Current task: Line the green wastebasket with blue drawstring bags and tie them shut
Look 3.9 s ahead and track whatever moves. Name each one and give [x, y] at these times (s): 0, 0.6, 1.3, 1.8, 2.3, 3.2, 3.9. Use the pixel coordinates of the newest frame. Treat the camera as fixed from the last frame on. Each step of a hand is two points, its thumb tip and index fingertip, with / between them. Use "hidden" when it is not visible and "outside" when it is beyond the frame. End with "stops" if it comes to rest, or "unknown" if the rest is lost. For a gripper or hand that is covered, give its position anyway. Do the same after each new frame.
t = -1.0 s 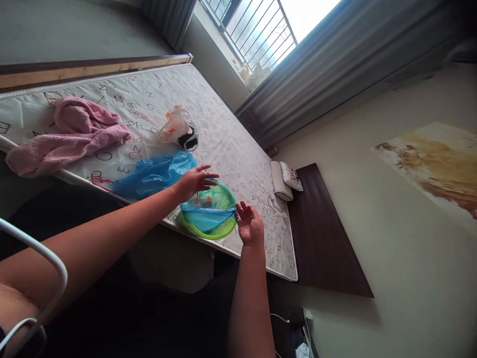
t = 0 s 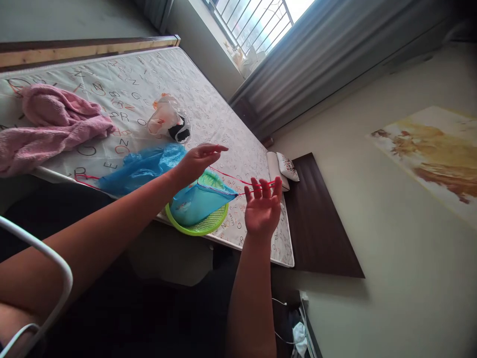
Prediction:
blue drawstring bag: [201, 201] [211, 194] [205, 206] [201, 209] [201, 205] [199, 203] [203, 206]
left hand: [221, 154]/[226, 150] [213, 141]/[219, 133] [231, 172]/[221, 193] [221, 206]/[240, 192] [228, 210]/[229, 210] [229, 215]/[232, 214] [229, 193]/[228, 200]
right hand: [275, 195]/[276, 178] [280, 194]/[298, 178] [226, 186]/[229, 181] [256, 185]/[261, 186] [253, 182]/[269, 170] [238, 191]/[238, 182] [233, 196]/[232, 198]

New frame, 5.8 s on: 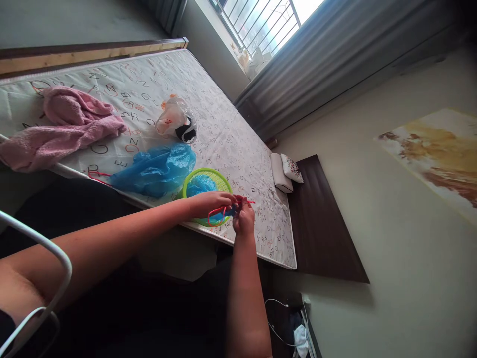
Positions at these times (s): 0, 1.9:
blue drawstring bag: [205, 193] [101, 85]
right hand: [246, 197]/[239, 198] [165, 137]/[177, 120]

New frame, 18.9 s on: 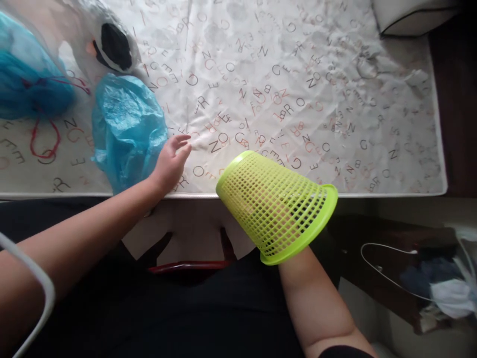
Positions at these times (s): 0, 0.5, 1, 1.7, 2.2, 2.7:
green plastic wastebasket: hidden [228, 173] [229, 164] [224, 159] [217, 155] [182, 87]
pink towel: hidden [233, 185] [341, 135] [311, 125] [303, 112] [386, 60]
left hand: [190, 144]/[191, 136] [202, 194]/[170, 127] [188, 178]/[181, 146] [188, 167]/[180, 138] [180, 163]/[178, 137] [136, 120]/[146, 104]

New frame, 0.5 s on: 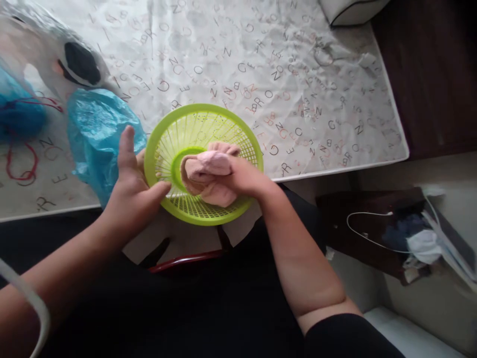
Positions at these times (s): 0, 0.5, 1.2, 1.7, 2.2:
green plastic wastebasket: [203, 164] [205, 158] [201, 154] [193, 151] [148, 93]
pink towel: [209, 174] [291, 117] [267, 112] [255, 101] [305, 52]
left hand: [181, 185]/[140, 128] [169, 176]/[157, 147] [167, 166]/[156, 140] [159, 162]/[154, 139] [109, 126]/[117, 113]
right hand: [204, 174]/[199, 163] [291, 124]/[283, 117] [262, 135]/[282, 105] [254, 124]/[266, 95] [325, 87]/[315, 60]

